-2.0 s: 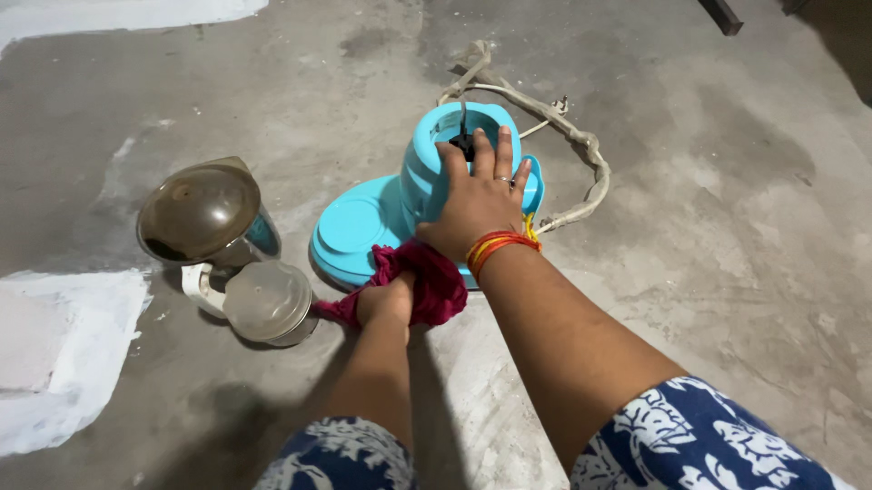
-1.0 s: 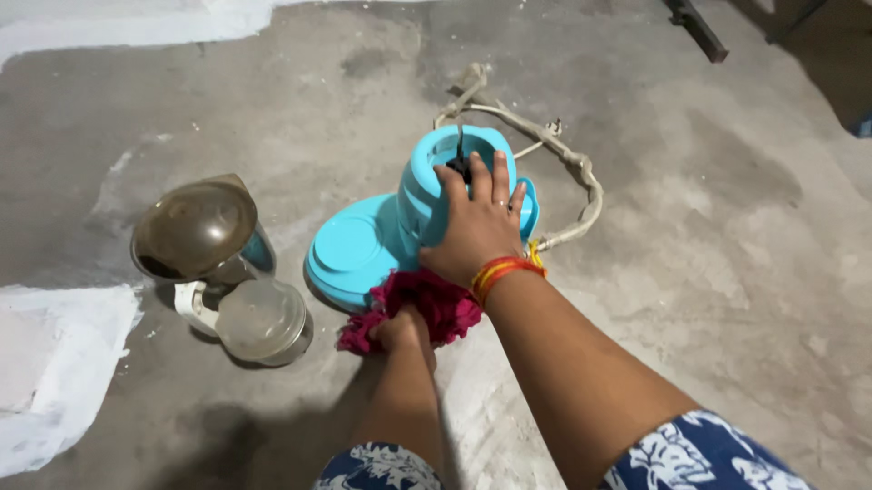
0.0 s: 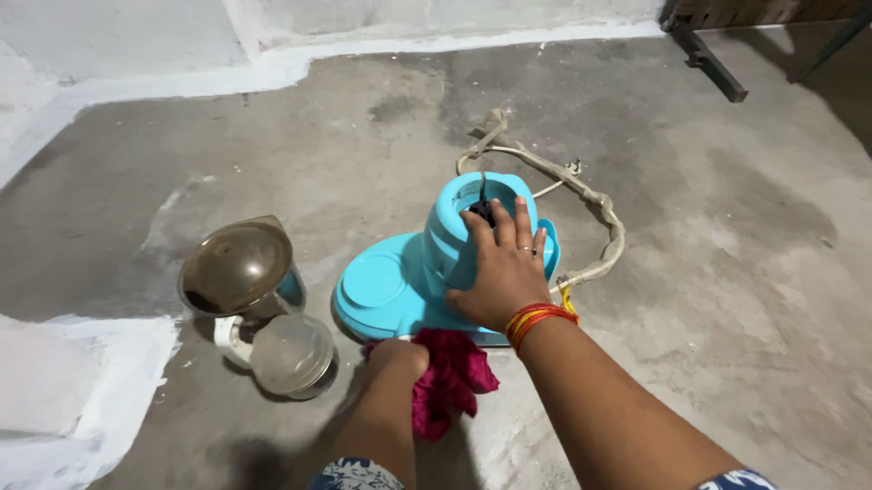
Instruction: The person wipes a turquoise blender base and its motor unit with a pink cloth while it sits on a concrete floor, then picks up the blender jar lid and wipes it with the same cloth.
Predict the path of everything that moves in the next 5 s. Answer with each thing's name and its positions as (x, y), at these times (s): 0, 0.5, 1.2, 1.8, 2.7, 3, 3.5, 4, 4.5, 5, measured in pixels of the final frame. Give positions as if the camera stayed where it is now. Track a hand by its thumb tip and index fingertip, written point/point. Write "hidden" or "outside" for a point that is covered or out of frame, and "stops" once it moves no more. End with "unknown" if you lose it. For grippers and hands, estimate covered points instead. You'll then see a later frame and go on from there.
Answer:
pink cloth: (443, 376) (436, 362) (502, 347) (382, 334) (408, 354) (421, 364) (392, 283) (382, 297) (378, 315) (374, 327)
left hand: (417, 339)/(406, 345) (424, 328)/(415, 335) (440, 331)/(429, 342) (376, 317)/(353, 336) (424, 349)/(405, 356) (419, 356)/(410, 359) (418, 303)/(384, 286) (419, 309)/(346, 310) (417, 303)/(384, 317) (406, 322)/(387, 335)

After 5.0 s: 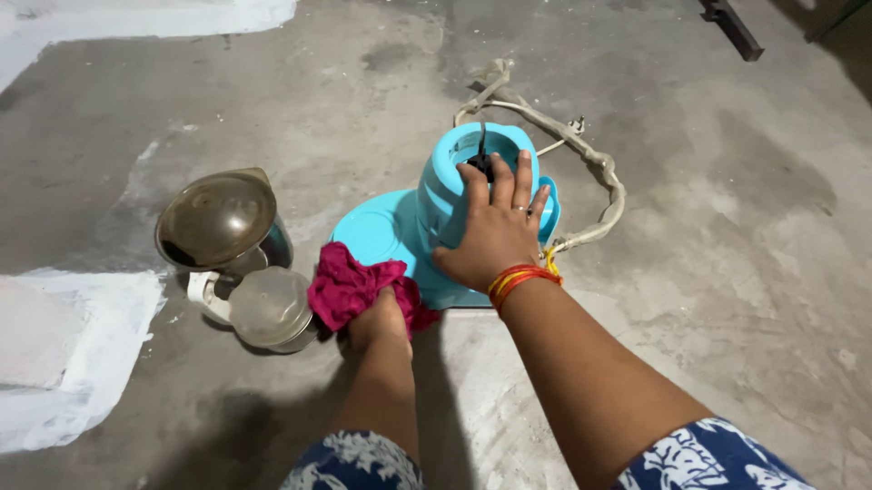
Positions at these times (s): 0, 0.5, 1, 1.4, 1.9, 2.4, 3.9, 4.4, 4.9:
pink cloth: (361, 289) (386, 300) (396, 290) (382, 232) (465, 119) (514, 161) (528, 193) (513, 187) (496, 224)
left hand: (394, 284)/(375, 296) (410, 311)/(392, 315) (404, 320)/(385, 320) (405, 247)/(387, 252) (526, 226)/(540, 171) (425, 234)/(426, 152) (440, 181)/(444, 182) (427, 169)/(416, 150) (456, 191)/(423, 199)
right hand: (437, 257)/(466, 167) (438, 256)/(467, 166) (438, 257)/(466, 165) (438, 248)/(470, 170) (489, 162)/(474, 116) (551, 212)/(539, 132) (474, 214)/(483, 210) (462, 191)/(467, 192) (509, 201)/(508, 174)

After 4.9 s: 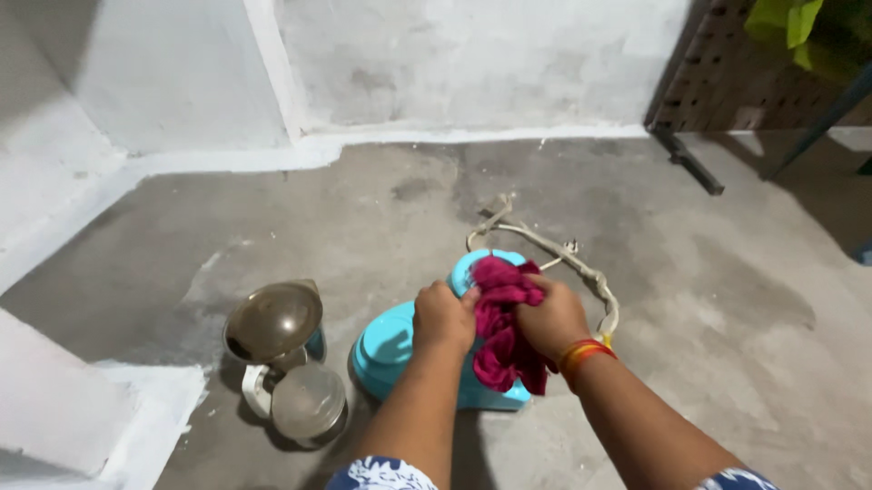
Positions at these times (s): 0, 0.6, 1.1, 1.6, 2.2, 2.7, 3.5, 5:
pink cloth: (507, 316) (440, 242) (457, 240) (515, 262) (518, 302) (547, 278) (519, 273) (439, 272)
left hand: (475, 291)/(449, 297) (478, 291)/(459, 285) (477, 280)/(462, 268) (479, 286)/(451, 271) (477, 279)/(448, 252) (480, 274)/(452, 250) (481, 277)/(453, 253) (425, 238)/(448, 240)
right hand: (516, 298)/(514, 278) (442, 267)/(427, 251) (467, 245)/(465, 234) (500, 248)/(520, 245) (511, 279)/(527, 286) (530, 240)/(527, 250) (502, 266)/(526, 237) (439, 269)/(463, 222)

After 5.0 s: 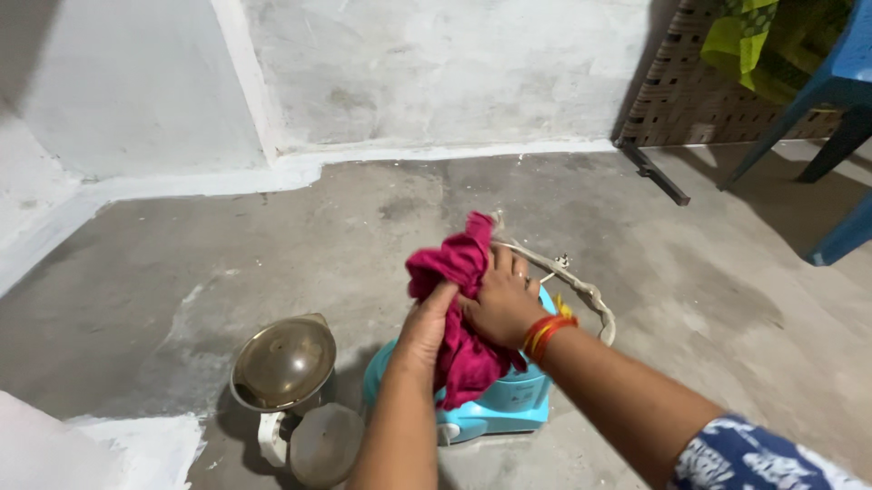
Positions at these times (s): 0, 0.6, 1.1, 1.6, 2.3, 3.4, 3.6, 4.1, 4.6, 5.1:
pink cloth: (461, 306) (477, 297) (448, 328) (450, 314) (448, 351) (436, 340) (443, 349) (484, 266) (445, 330) (482, 301)
left hand: (450, 273)/(468, 272) (475, 271)/(453, 278) (442, 313)/(437, 324) (450, 296)/(445, 303) (447, 326)/(438, 346) (438, 320)/(411, 299) (436, 330)/(427, 307) (498, 246)/(489, 245) (442, 298)/(450, 312) (481, 284)/(473, 277)
right hand: (460, 302)/(480, 254) (496, 268)/(503, 265) (493, 268)/(507, 268) (494, 271)/(508, 269) (493, 272)/(507, 269) (509, 270)/(515, 267) (508, 270)/(515, 265) (508, 265)/(526, 259) (504, 269)/(517, 266) (510, 263)/(519, 267)

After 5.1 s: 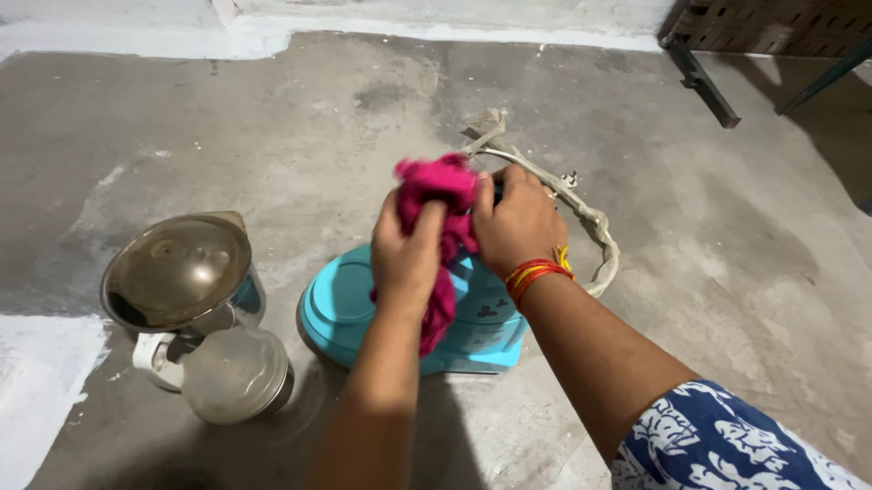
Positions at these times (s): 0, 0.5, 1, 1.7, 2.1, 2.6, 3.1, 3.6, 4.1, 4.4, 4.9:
pink cloth: (437, 225) (464, 177) (398, 261) (353, 266) (365, 314) (349, 265) (365, 301) (350, 264) (370, 281) (359, 277) (345, 268)
left hand: (437, 201)/(430, 190) (465, 162)/(460, 181) (400, 266)/(397, 262) (361, 270)/(363, 238) (398, 316)/(385, 277) (366, 267)/(348, 241) (396, 304)/(354, 280) (369, 259)/(343, 227) (398, 256)/(390, 245) (388, 271)/(371, 250) (369, 262)/(331, 244)
right hand: (484, 177)/(498, 185) (491, 190)/(502, 194) (488, 188)/(504, 182) (485, 193)/(500, 183) stops

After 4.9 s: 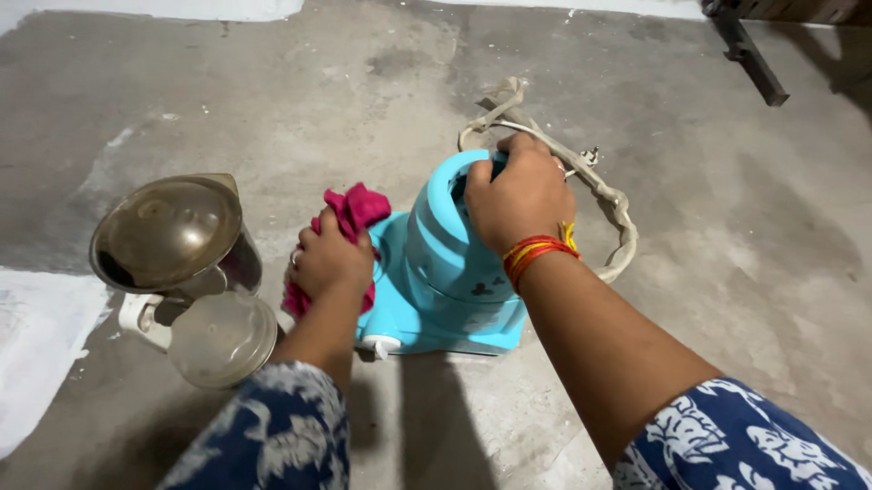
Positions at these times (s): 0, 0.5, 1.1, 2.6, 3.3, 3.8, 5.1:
pink cloth: (341, 238) (363, 288) (346, 260) (324, 298) (321, 236) (387, 236) (367, 308)
left hand: (366, 233)/(328, 213) (406, 302)/(363, 270) (380, 257)/(348, 223) (338, 297)/(293, 307) (341, 238)/(287, 233) (414, 215)/(397, 207) (410, 326)/(367, 293)
right hand: (482, 161)/(503, 151) (486, 160)/(505, 147) (485, 168)/(503, 153) (487, 165)/(506, 151) (486, 163)/(506, 149) (489, 166)/(506, 151) (420, 216)/(461, 140)

